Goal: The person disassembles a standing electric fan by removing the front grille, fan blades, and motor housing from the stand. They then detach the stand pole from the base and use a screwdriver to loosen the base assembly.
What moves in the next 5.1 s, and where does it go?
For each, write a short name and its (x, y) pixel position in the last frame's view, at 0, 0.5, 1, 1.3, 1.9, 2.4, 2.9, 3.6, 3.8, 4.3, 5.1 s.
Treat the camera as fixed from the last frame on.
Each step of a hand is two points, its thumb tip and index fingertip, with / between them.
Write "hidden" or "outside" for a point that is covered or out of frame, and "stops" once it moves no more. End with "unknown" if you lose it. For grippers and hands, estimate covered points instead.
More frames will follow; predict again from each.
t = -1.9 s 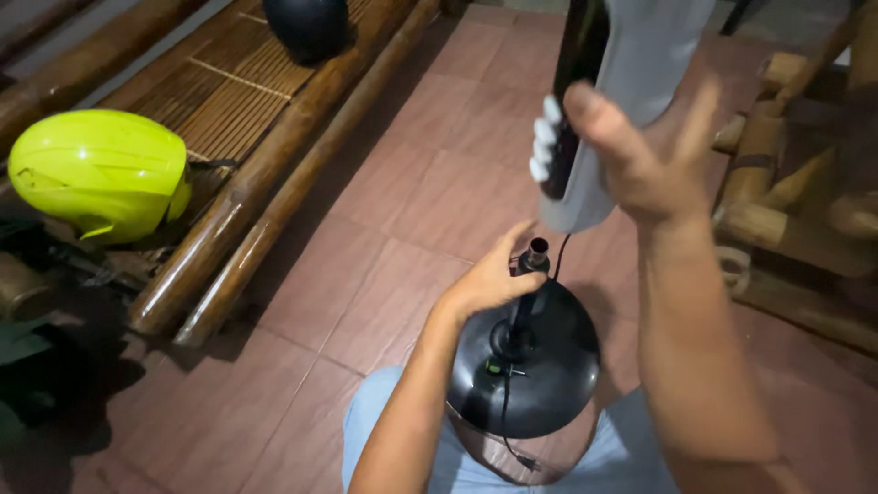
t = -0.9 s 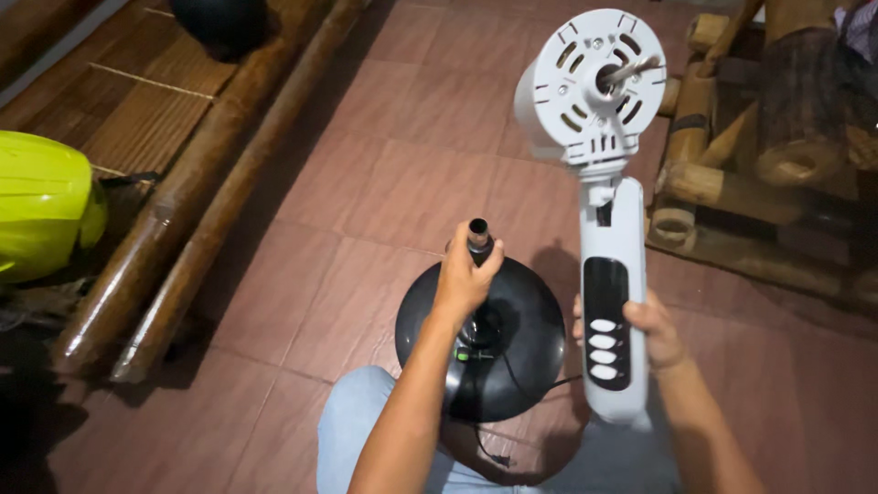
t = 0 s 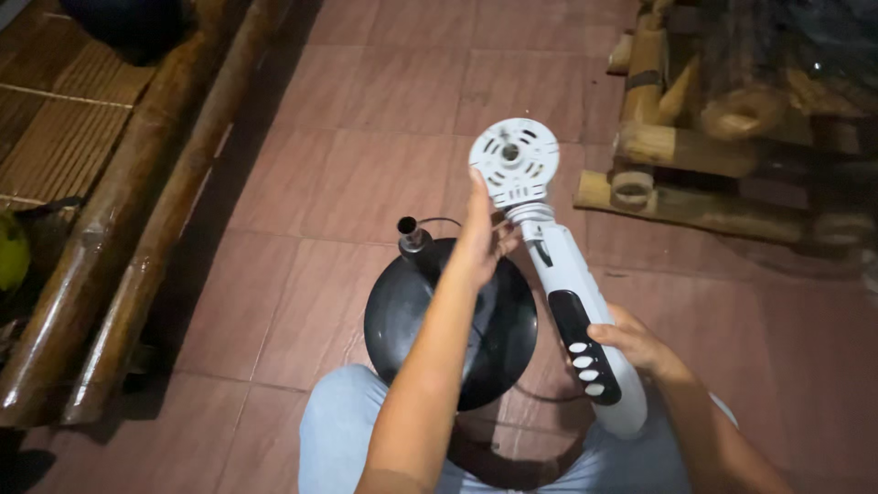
white fan motor with control column: (540, 247) (587, 267) (593, 251) (584, 243) (567, 247) (561, 253) (541, 279) (546, 286) (548, 286) (521, 289) (521, 289)
green and black screwdriver: (444, 343) (444, 343) (444, 343) (444, 343) (444, 343) (444, 343) (447, 343) (452, 343) (454, 346) (476, 326) (498, 263)
left hand: (474, 178)/(506, 186) (523, 245)/(509, 232) (554, 281)/(514, 279) (558, 273)/(525, 273) (563, 288)/(548, 261) (526, 304)/(521, 287) (451, 344)/(444, 334) (454, 348)/(438, 340) (456, 357)/(442, 348) (476, 340)/(473, 337) (465, 257)/(452, 219)
right hand: (591, 331)/(568, 321) (624, 327)/(607, 286) (560, 313)/(578, 264) (560, 296)/(580, 271) (568, 289)/(590, 272) (565, 292)/(583, 269) (560, 305)/(582, 292) (559, 322)/(586, 308) (568, 324)/(592, 317) (468, 330)/(466, 342) (481, 272)/(478, 253)

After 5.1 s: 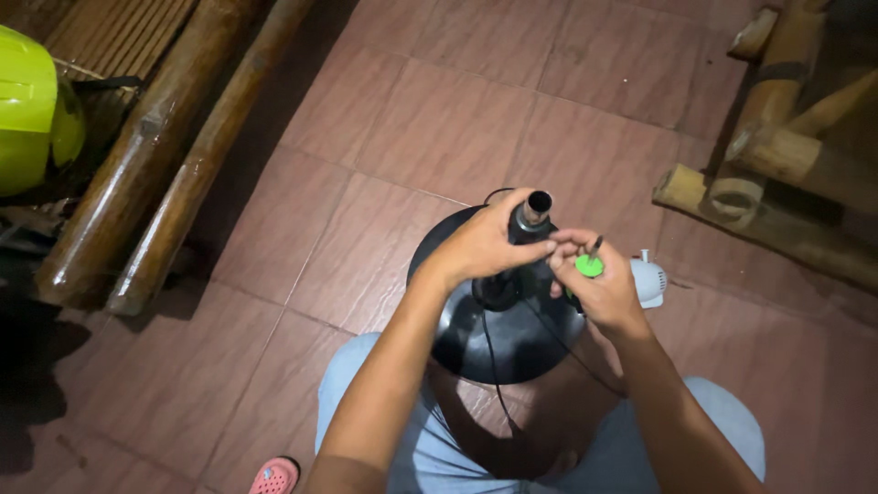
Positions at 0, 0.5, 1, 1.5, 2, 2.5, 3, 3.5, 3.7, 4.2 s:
green and black screwdriver: (589, 265) (572, 276) (577, 214) (566, 222) (563, 220) (563, 221) (569, 217) stops
left hand: (551, 249)/(543, 199) (561, 236)/(542, 212) (553, 251)/(553, 212) (558, 228)/(529, 205) (549, 247)/(558, 196) (546, 199)/(528, 187) (556, 208)/(534, 186) (529, 242)/(523, 187) (531, 243)/(524, 194) (538, 248)/(531, 189)
right hand: (557, 264)/(558, 241) (546, 269)/(552, 238) (532, 215)/(530, 195) (527, 219)/(533, 197) (517, 220)/(523, 199) (523, 210)/(533, 188) (529, 208)/(540, 188) (526, 207)/(538, 187) (528, 208)/(541, 186) (525, 219)/(533, 193)

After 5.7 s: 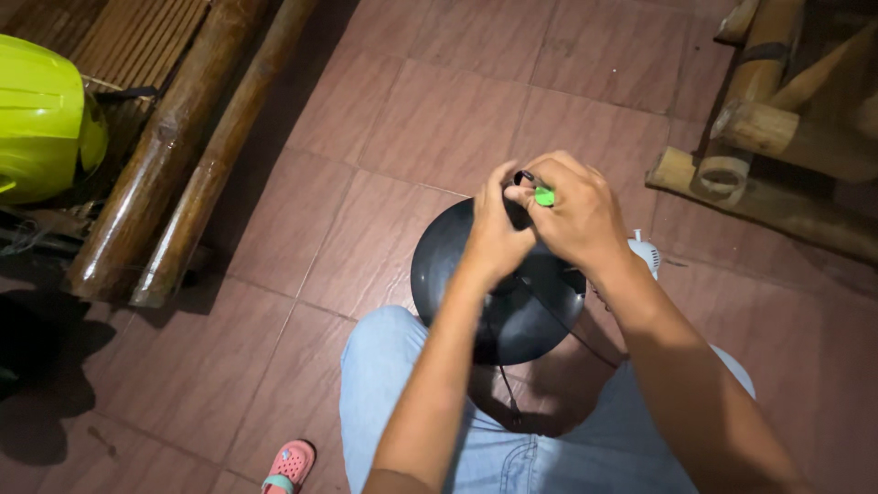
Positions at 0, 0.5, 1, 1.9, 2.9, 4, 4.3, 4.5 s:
green and black screwdriver: (545, 196) (542, 192) (544, 193) (549, 194) (595, 211) (553, 217) (536, 221) (539, 223)
left hand: (541, 211)/(512, 165) (537, 214)/(505, 168) (538, 222)/(505, 173) (544, 207)/(503, 181) (524, 208)/(517, 180) (532, 197)/(522, 162) (530, 222)/(520, 163) (531, 218)/(516, 166)
right hand: (513, 191)/(526, 180) (511, 190)/(525, 178) (511, 192)/(526, 178) (517, 195)/(532, 185) (544, 207)/(567, 163) (519, 224)/(526, 187) (508, 227)/(522, 185) (511, 227)/(531, 183)

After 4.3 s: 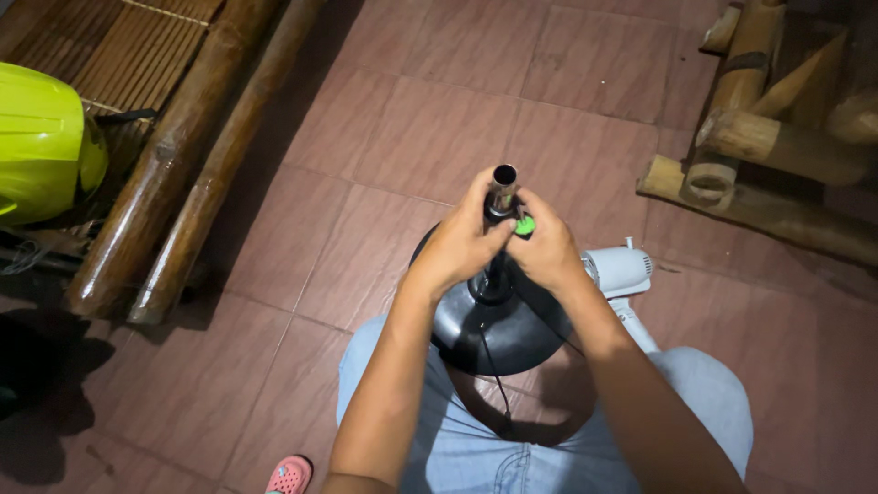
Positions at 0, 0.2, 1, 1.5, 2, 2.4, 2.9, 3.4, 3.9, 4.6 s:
green and black screwdriver: (524, 225) (527, 226) (533, 228) (544, 224) (543, 238) (555, 231) (535, 237) (568, 233) (536, 219) (529, 223)
left hand: (516, 225)/(505, 168) (517, 221)/(501, 172) (529, 205)/(499, 186) (516, 228)/(501, 178) (533, 226)/(500, 179) (532, 220)/(490, 197) (521, 237)/(504, 188) (537, 211)/(492, 191) (522, 222)/(491, 196) (517, 219)/(487, 196)
right hand: (497, 231)/(509, 191) (499, 231)/(517, 189) (506, 231)/(515, 190) (515, 228)/(517, 202) (508, 236)/(515, 202) (528, 224)/(531, 198) (513, 242)/(522, 198) (535, 233)/(537, 191) (503, 215)/(510, 183) (494, 225)/(503, 194)

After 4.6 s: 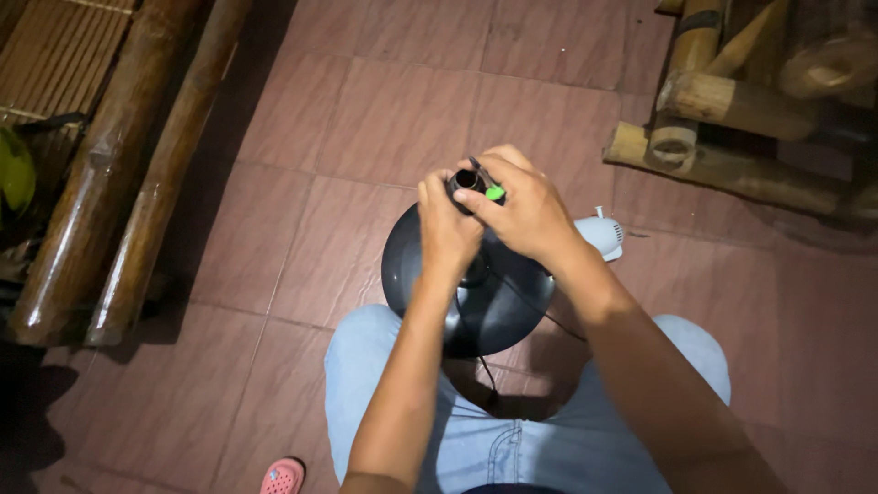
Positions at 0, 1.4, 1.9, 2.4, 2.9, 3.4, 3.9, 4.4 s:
green and black screwdriver: (494, 192) (617, 199) (592, 272) (585, 298) (583, 304) (579, 313) (590, 319) (590, 319)
black pole locking collar: (464, 189) (589, 176) (588, 270) (579, 295) (575, 292) (555, 290) stops
left hand: (485, 192)/(454, 169) (569, 235)/(581, 188) (576, 283)/(583, 250) (569, 311)/(571, 282) (562, 316)/(561, 287) (559, 319)/(560, 290) (489, 312)/(479, 310) (471, 206)/(443, 169)
right hand: (460, 198)/(468, 165) (579, 197)/(597, 155) (574, 276)/(590, 258) (569, 301)/(583, 289) (574, 300)/(582, 288) (568, 314)/(586, 300) (538, 277)/(543, 273) (429, 176)/(438, 167)

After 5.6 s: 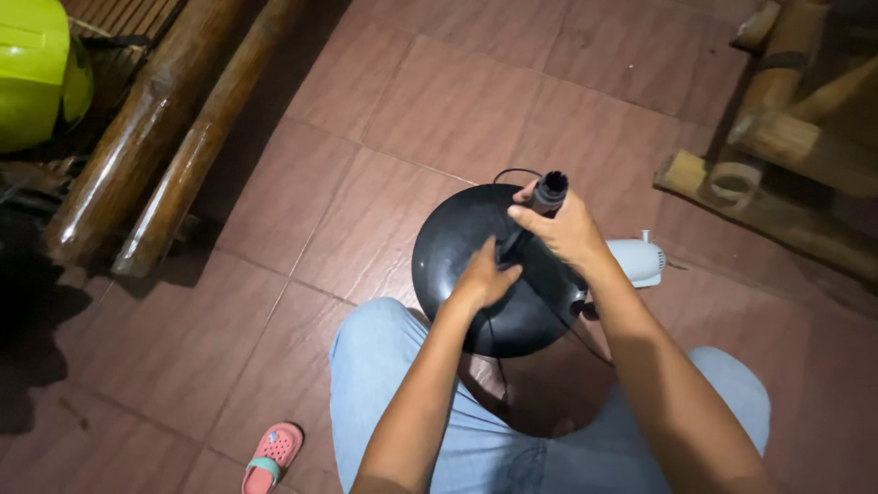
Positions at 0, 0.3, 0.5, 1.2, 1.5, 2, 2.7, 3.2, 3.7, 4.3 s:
black fan stand with round base: (503, 263) (502, 261) (502, 261) (490, 264) (489, 266) (505, 257) (511, 263) (511, 269) (538, 269) (576, 256)
left hand: (520, 269)/(490, 234) (468, 277)/(444, 265) (447, 269)/(426, 261) (449, 280)/(426, 269) (384, 271)/(352, 295) (436, 240)/(419, 249) (460, 232)/(458, 249) (485, 241)/(501, 248) (481, 210)/(465, 187) (569, 224)/(584, 196)
right hand: (514, 210)/(525, 193) (518, 198)/(526, 194) (518, 196)/(526, 192) (539, 187)/(548, 177) (637, 173)/(643, 162) (738, 156)/(735, 152) (630, 210)/(631, 216) (632, 207)/(631, 212) (660, 209)/(652, 214) (600, 253)/(604, 231)

